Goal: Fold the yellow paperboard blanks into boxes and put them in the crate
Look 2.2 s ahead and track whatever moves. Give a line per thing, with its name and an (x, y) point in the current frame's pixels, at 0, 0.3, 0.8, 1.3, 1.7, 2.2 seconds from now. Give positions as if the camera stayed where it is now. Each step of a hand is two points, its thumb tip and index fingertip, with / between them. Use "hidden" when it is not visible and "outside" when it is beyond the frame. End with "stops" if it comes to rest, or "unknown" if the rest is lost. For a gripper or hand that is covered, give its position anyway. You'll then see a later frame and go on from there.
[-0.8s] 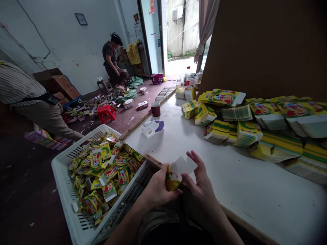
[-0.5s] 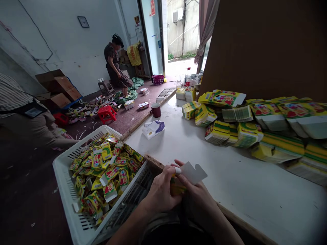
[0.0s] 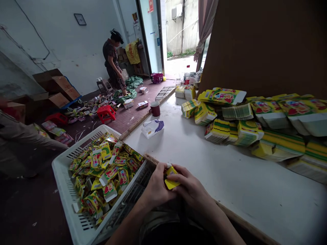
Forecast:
yellow paperboard box: (171, 178) (171, 183) (170, 177) (112, 158) stops
white plastic crate of yellow boxes: (100, 182) (100, 182) (100, 182) (100, 182) (104, 173) (103, 166)
left hand: (177, 191)/(172, 170) (180, 198)/(176, 176) (174, 189)/(169, 163) (134, 165)/(124, 152) (126, 199)/(123, 199) (120, 187)/(115, 187)
right hand: (175, 185)/(166, 179) (177, 191)/(171, 190) (170, 187)/(168, 164) (188, 175)/(191, 157) (188, 178)/(188, 167) (190, 179)/(188, 173)

